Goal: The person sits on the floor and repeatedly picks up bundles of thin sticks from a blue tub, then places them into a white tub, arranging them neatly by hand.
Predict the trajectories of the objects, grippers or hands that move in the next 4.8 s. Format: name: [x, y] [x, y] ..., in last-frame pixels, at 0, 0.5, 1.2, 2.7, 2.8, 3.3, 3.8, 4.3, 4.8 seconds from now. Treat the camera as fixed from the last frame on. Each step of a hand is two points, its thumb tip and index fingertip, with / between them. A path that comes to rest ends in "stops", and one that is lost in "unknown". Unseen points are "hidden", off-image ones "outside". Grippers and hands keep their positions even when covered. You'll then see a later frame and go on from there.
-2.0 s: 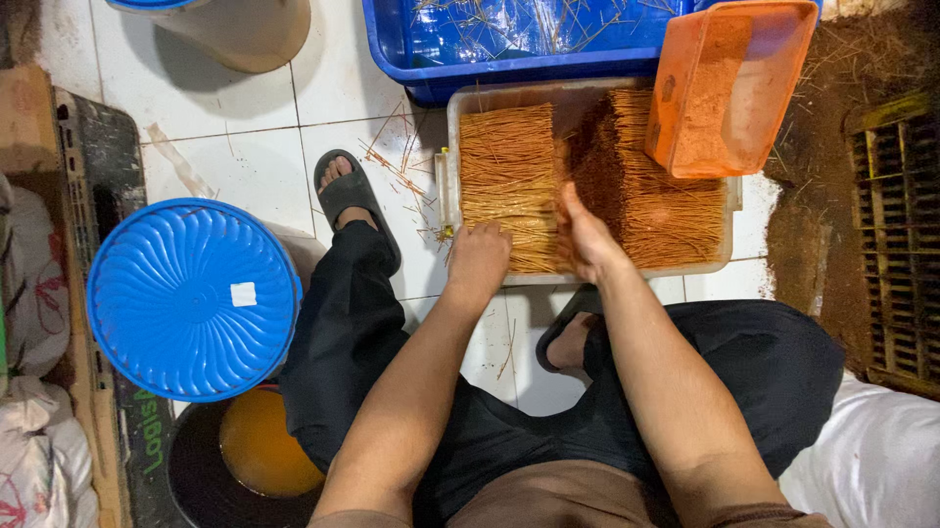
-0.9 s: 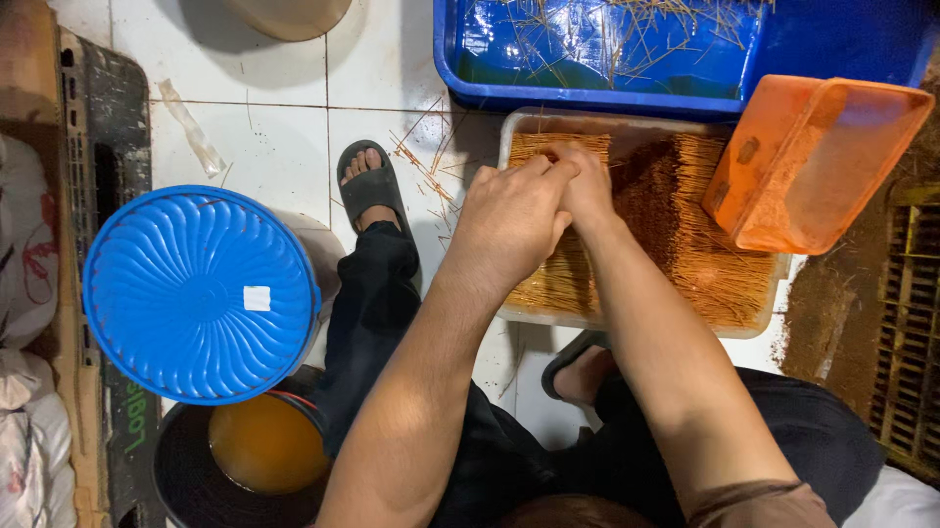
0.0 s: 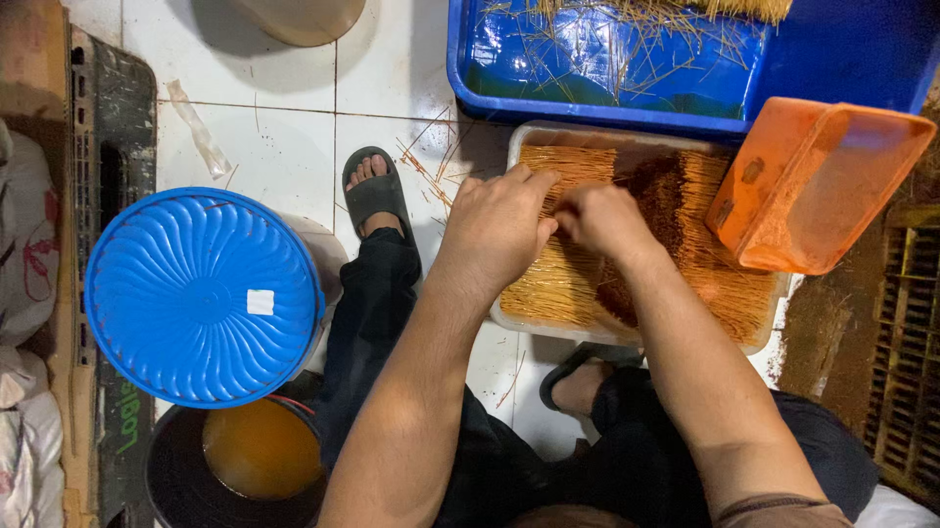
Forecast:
bundle of thin yellow-orange sticks: [564, 220] [561, 220] [557, 221] [562, 228] [559, 227] [551, 229] [544, 219] [546, 227] [551, 229]
left hand: [555, 229]/[547, 177] [546, 224]/[541, 171] [544, 224]/[542, 164] [545, 248]/[545, 224] [543, 267]/[554, 262] [536, 268]/[538, 266] [536, 228]/[548, 211] [548, 252]/[536, 232] [549, 272]/[537, 250]
right hand: [563, 218]/[562, 196] [552, 233]/[567, 161] [550, 237]/[553, 162] [563, 249]/[559, 197] [564, 249]/[555, 209] [558, 241]/[539, 217] [569, 206]/[544, 152] [567, 205]/[547, 167] [572, 195]/[595, 148]

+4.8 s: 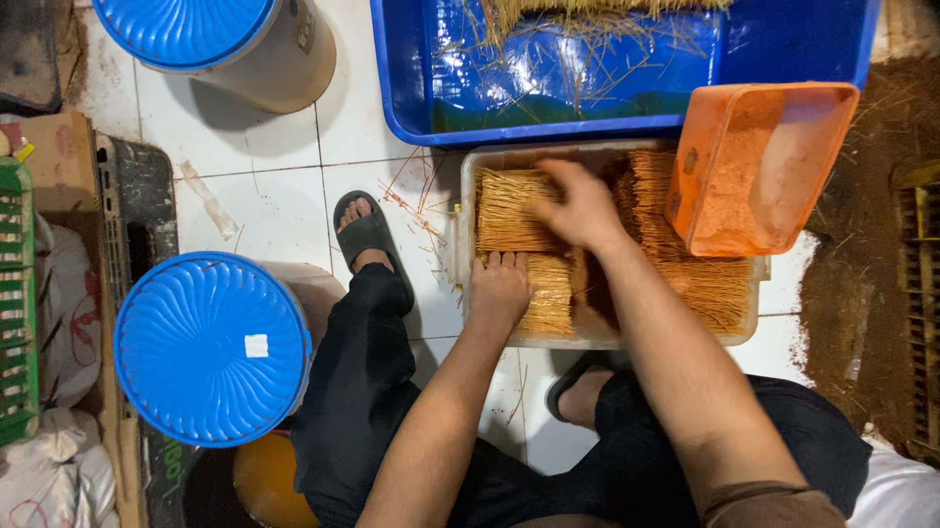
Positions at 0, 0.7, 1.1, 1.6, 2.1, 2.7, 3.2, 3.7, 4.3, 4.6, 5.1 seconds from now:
left hand: [530, 283]/[516, 264] [508, 267]/[510, 254] [505, 286]/[517, 266] [530, 295]/[530, 259] [540, 297]/[541, 262] [527, 326]/[529, 320] [550, 328]/[551, 307] [551, 329]/[552, 318] [544, 315]/[549, 300] [520, 304]/[519, 285] [532, 322]/[520, 292]
right hand: [532, 207]/[548, 160] [535, 235]/[536, 213] [575, 227]/[580, 219] [583, 237]/[595, 216] [676, 204]/[684, 170] [560, 281]/[551, 278] [561, 252]/[550, 257] [505, 248]/[498, 248] [529, 220]/[534, 194] [590, 226]/[581, 226] [588, 245]/[593, 225]

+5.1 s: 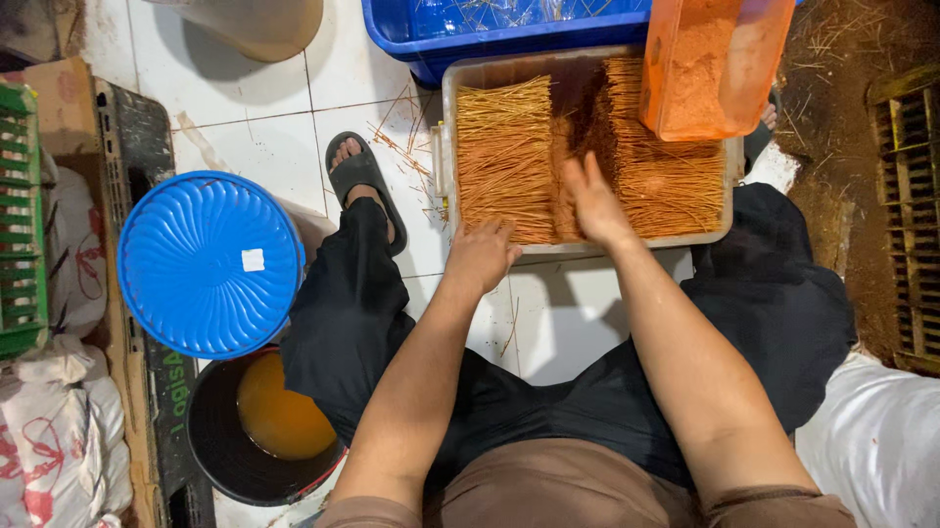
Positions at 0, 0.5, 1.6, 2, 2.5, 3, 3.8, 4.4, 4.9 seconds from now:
left hand: [518, 248]/[508, 222] [522, 261]/[508, 243] [507, 203]/[501, 167] [499, 194]/[491, 157] [493, 201]/[485, 171] [492, 196]/[483, 159] [474, 179]/[462, 136] [470, 182]/[459, 143] [471, 183]/[458, 144]
right hand: [570, 168]/[578, 159] [568, 191]/[586, 171] [502, 224]/[495, 181] [526, 229]/[513, 211] [512, 214]/[512, 182] [501, 213]/[503, 180] [500, 175]/[497, 160] [508, 143]/[503, 126] [497, 182]/[500, 99]

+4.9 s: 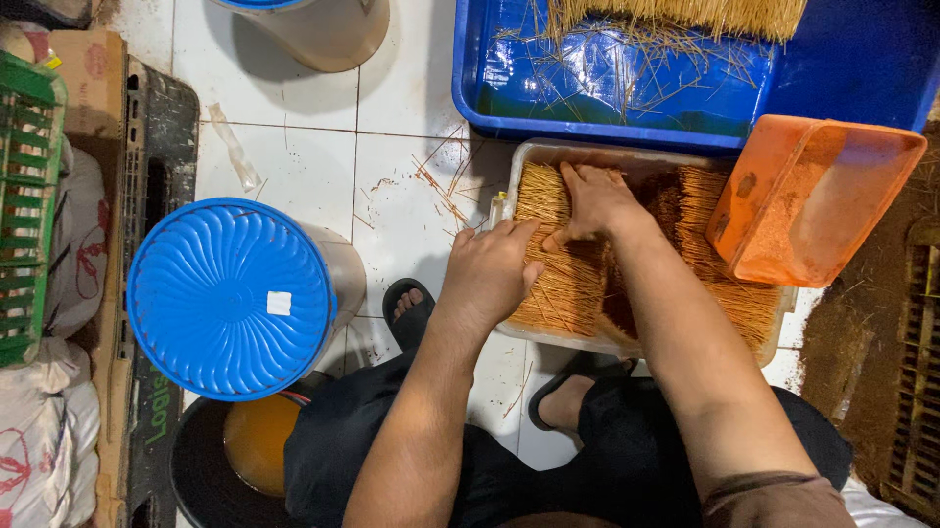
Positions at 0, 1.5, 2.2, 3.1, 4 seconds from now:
left hand: [539, 270]/[531, 224] [542, 267]/[535, 222] [555, 269]/[542, 220] [579, 285]/[571, 238] [538, 255]/[531, 211]
right hand: [548, 249]/[564, 161] [591, 201]/[588, 193] [650, 201]/[634, 213] [757, 234]/[773, 217] [584, 181]/[582, 179]

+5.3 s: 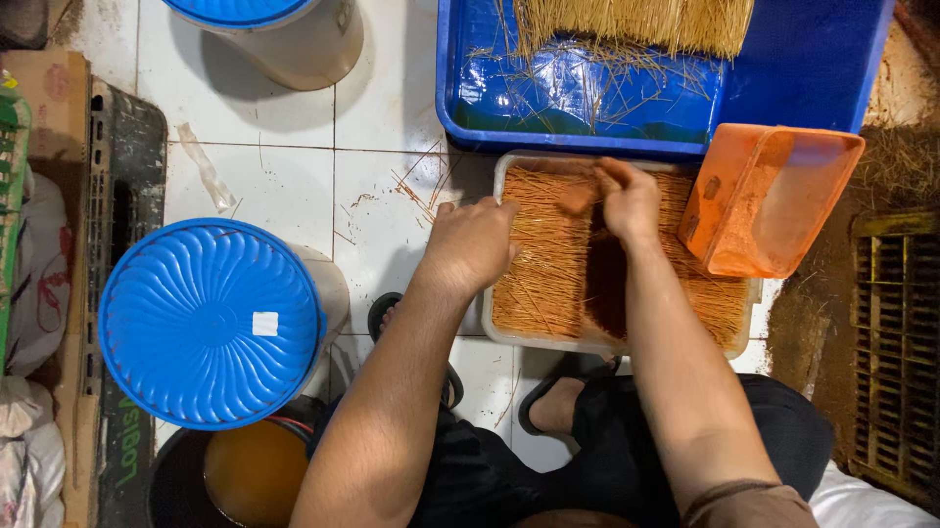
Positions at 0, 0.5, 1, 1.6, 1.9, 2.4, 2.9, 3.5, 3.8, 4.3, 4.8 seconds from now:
left hand: [518, 252]/[509, 211] [516, 251]/[509, 213] [519, 265]/[512, 219] [527, 281]/[523, 231] [530, 282]/[522, 232] [527, 276]/[522, 232] [525, 268]/[522, 220] [521, 267]/[518, 223] [525, 269]/[518, 226] stops
right hand: [607, 182]/[604, 168] [616, 160]/[607, 177] [632, 219]/[604, 219] [599, 256]/[599, 249] [526, 307]/[530, 283] [722, 203]/[728, 193] [728, 205]/[732, 194] [601, 258]/[591, 252] [559, 256]/[556, 248] [533, 255]/[538, 240] [531, 319]/[536, 278]

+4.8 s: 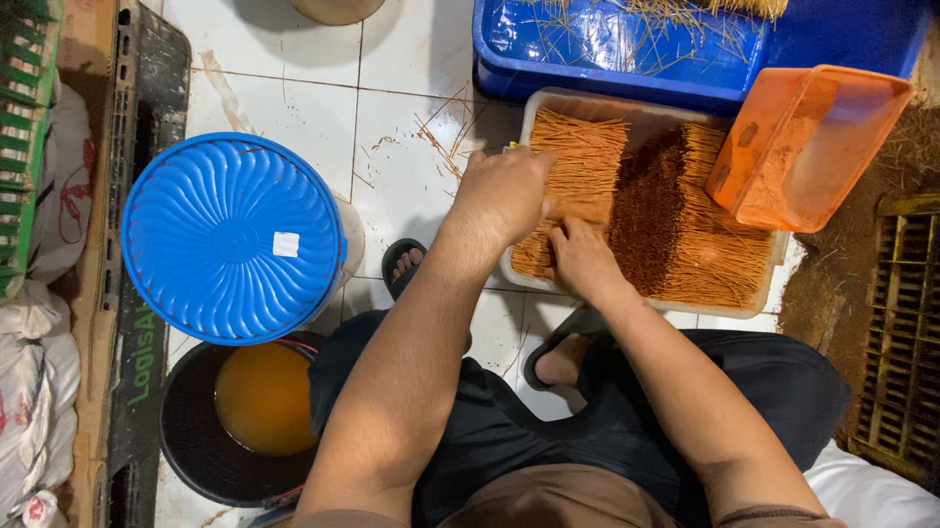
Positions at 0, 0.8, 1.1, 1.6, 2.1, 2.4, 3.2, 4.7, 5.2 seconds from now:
left hand: [548, 208]/[545, 166] [544, 215]/[548, 206] [542, 216]/[542, 201] [545, 214]/[543, 196] [542, 222]/[544, 198] [543, 235]/[539, 222] [535, 235]/[542, 217] [558, 296]/[538, 259] [520, 270]/[508, 272]
right hand: [546, 272]/[555, 231] [568, 260]/[555, 236] [571, 256]/[558, 235] [550, 277]/[546, 231] [551, 284]/[543, 230] [567, 256]/[552, 237] [569, 244]/[557, 222] [591, 216]/[598, 224] [746, 192]/[762, 181]

